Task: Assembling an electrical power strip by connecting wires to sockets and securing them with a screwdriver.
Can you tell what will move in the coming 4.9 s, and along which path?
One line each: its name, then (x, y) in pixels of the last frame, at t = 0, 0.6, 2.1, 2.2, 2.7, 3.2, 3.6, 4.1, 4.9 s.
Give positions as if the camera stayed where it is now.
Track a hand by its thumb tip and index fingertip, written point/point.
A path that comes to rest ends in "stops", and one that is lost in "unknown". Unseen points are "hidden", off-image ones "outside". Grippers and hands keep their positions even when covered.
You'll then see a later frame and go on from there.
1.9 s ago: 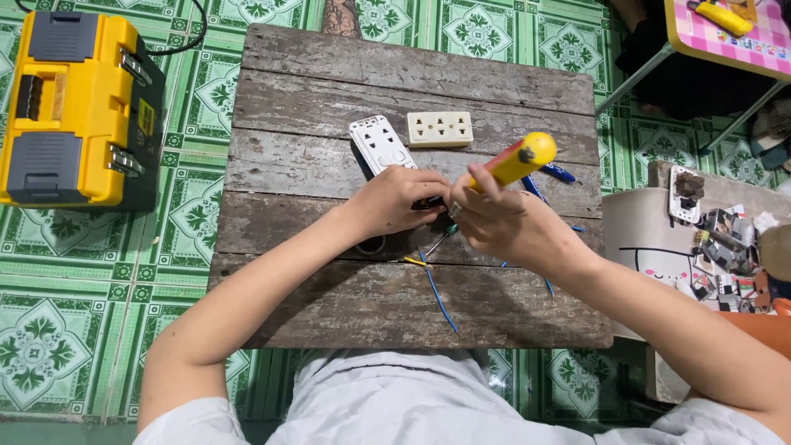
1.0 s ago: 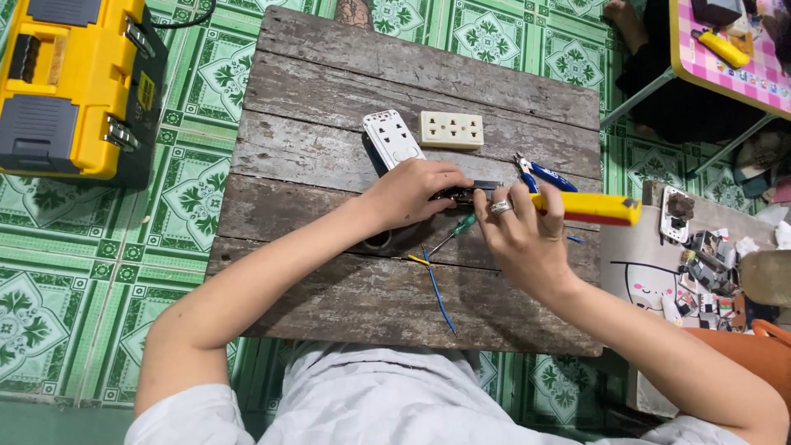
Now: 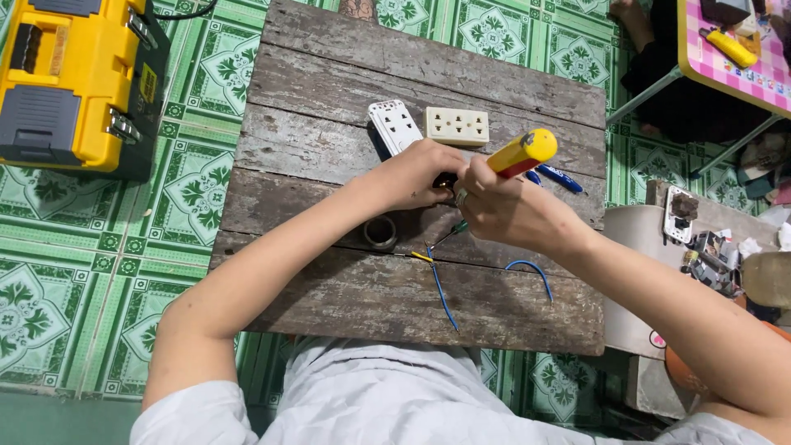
yellow and red screwdriver: (501, 163) (503, 132) (488, 170) (492, 168) (536, 167) (533, 166) (528, 166) (537, 167) (546, 169)
black socket base with brass contacts: (445, 182) (440, 176) (435, 171) (437, 171) (455, 176) (475, 180) (466, 182) stops
left hand: (452, 193)/(463, 187) (453, 191)/(458, 181) (459, 185)/(467, 171) (462, 176)/(464, 170) (451, 180)/(436, 186) (470, 187)/(477, 169) (449, 195)/(475, 173) stops
right hand: (511, 177)/(480, 189) (502, 167)/(479, 173) (478, 176)/(479, 179) (467, 178)/(474, 177) (486, 163)/(486, 161) (529, 166)/(556, 143) (539, 169)/(553, 146) (549, 154)/(559, 140) (560, 170)/(564, 147)

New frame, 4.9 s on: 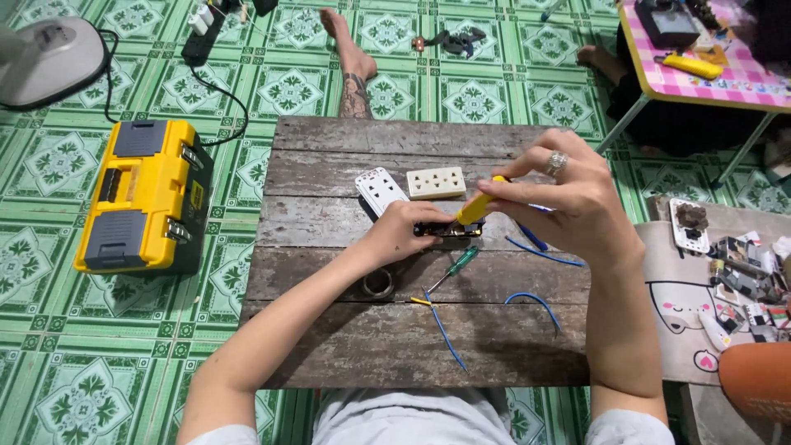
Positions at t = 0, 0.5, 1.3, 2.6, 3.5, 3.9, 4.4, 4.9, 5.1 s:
black socket base with brass contacts: (447, 229) (448, 227) (447, 229) (446, 229) (447, 226) (443, 229) (431, 231) (447, 227) (448, 229)
right hand: (492, 207)/(480, 189) (495, 195)/(468, 174) (483, 211)/(463, 195) (495, 197)/(468, 166) (489, 199)/(458, 168) (463, 215)/(447, 197) (458, 233)/(430, 217) (463, 210)/(442, 182) (493, 202)/(457, 158)

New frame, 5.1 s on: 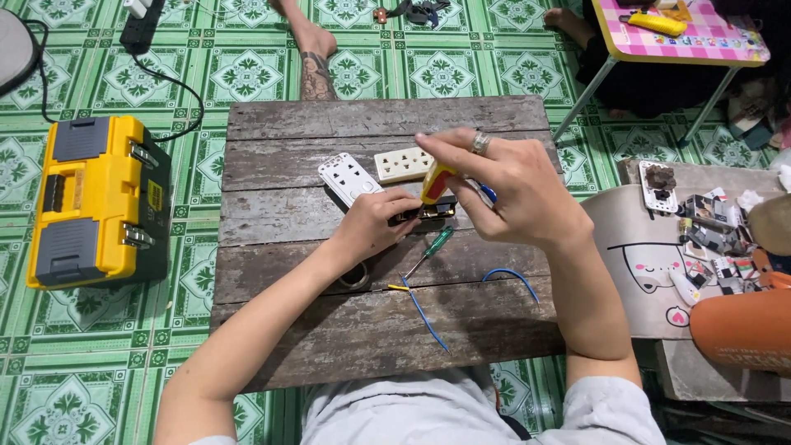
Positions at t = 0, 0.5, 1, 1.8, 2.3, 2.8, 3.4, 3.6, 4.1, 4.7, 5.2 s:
yellow and red screwdriver: (434, 185) (440, 179) (441, 192) (419, 185) (422, 198) (396, 201) (474, 223) (473, 231) (459, 239) stops
black socket base with brass contacts: (423, 213) (425, 211) (421, 214) (422, 212) (409, 217) (404, 216) (424, 201) (430, 203) (426, 206) (428, 212) (429, 213)
left hand: (413, 219)/(420, 205) (413, 219)/(421, 205) (415, 218)/(422, 205) (413, 220)/(419, 207) (411, 220)/(420, 208) (408, 221)/(418, 209) (412, 214)/(416, 188) (419, 211)/(422, 190) (413, 212)/(412, 192) (418, 214)/(415, 202) (417, 216)/(415, 204)
right hand: (462, 183)/(419, 139) (465, 175)/(420, 135) (427, 187)/(420, 161) (446, 180)/(401, 152) (422, 211)/(393, 179) (412, 212)/(378, 165) (484, 172)/(487, 141) (475, 198)/(483, 178) (467, 221)/(452, 172) (437, 228)/(431, 191) (436, 229)/(433, 195)

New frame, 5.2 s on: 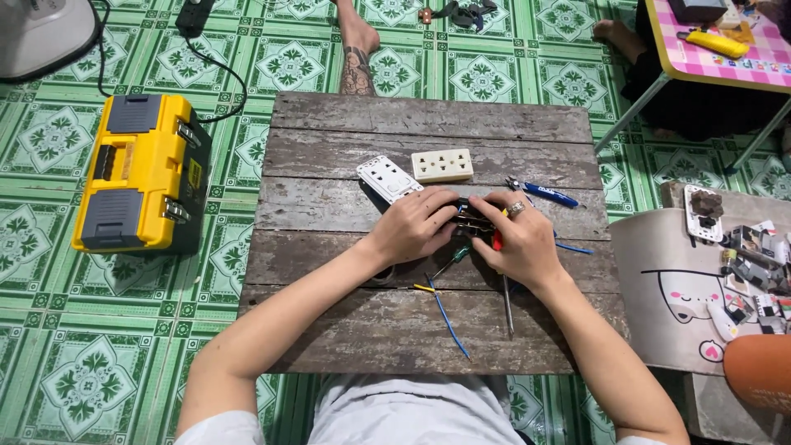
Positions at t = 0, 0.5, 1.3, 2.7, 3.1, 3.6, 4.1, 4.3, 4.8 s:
cream three-outlet socket cover: (441, 166) (441, 166) (441, 166) (449, 184) (447, 198) (451, 204) (451, 211) stops
black socket base with brass contacts: (467, 218) (469, 224) (460, 233) (457, 213) (459, 218) (455, 225) hidden hidden hidden
left hand: (456, 219)/(455, 207) (455, 224)/(455, 211) (441, 209)/(451, 203) (440, 200)/(448, 169) (443, 215)/(452, 182) (446, 220)/(456, 190) (444, 226)/(457, 196) stops
right hand: (471, 234)/(474, 200) (470, 240)/(472, 205) (449, 246)/(457, 207) (472, 223)/(476, 192) (472, 225)/(475, 195) (469, 226)/(477, 186) (466, 228)/(485, 176) stops

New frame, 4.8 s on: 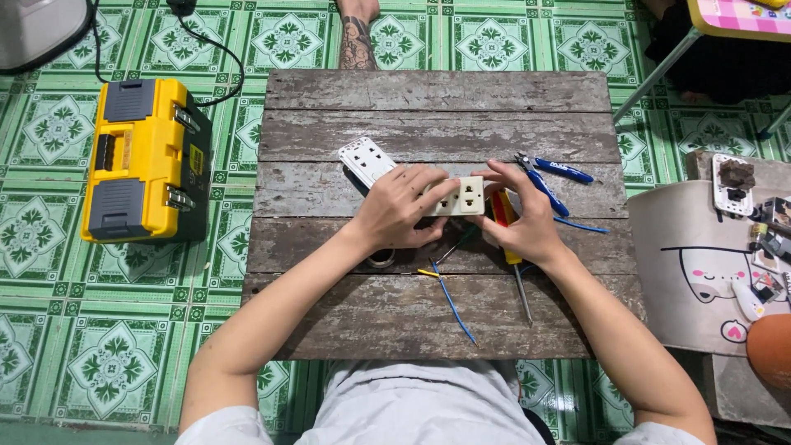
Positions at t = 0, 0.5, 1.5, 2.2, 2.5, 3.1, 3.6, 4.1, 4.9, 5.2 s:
left hand: (444, 213)/(457, 179) (441, 217)/(461, 183) (442, 221)/(455, 181) (435, 227)/(454, 179) (445, 227)/(451, 179) (447, 219)/(453, 174) (427, 217)/(441, 179) (424, 221)/(437, 180) stops
right hand: (471, 215)/(487, 157) (471, 219)/(486, 163) (471, 224)/(472, 182) (469, 227)/(470, 185) (470, 228)/(471, 179) (469, 220)/(472, 178) (471, 223)/(476, 182) stops

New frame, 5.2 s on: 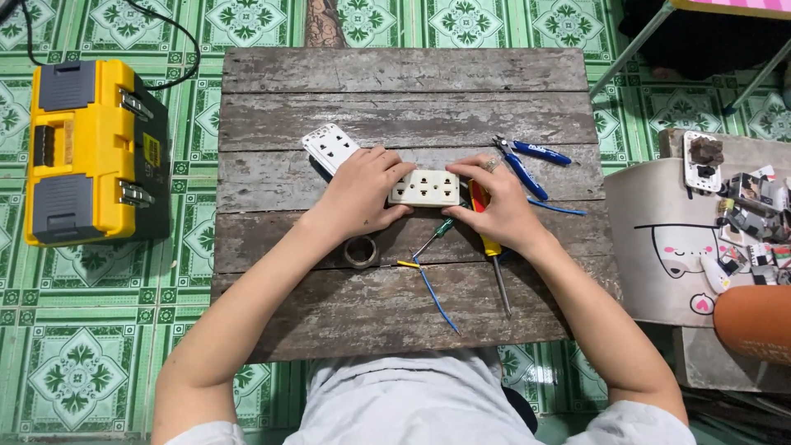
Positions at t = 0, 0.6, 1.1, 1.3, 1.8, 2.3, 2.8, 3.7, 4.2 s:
yellow and red screwdriver: (491, 242) (491, 242) (491, 242) (491, 242) (491, 242) (489, 235) (540, 174) (496, 181) (505, 175)
cream three-outlet socket cover: (425, 188) (424, 188) (439, 194) (445, 186) (450, 185) (420, 185) stops
black socket base with brass contacts: (462, 195) (460, 195) hidden hidden hidden (420, 206) (420, 206) (420, 206) hidden
left hand: (406, 208)/(410, 167) (406, 208)/(409, 169) (442, 180)/(468, 124) (437, 202)/(426, 177) (436, 173)/(438, 175) (378, 187)/(382, 182) (385, 269)/(392, 250) (381, 281)/(381, 263) (398, 224)/(404, 218)
right hand: (448, 210)/(447, 168) (445, 213)/(448, 171) (489, 165)/(492, 130) (507, 156)/(506, 135) (504, 157)/(502, 141) (479, 215)/(485, 182) (573, 148)/(580, 101) (527, 157)/(554, 117) (544, 156)/(584, 121)

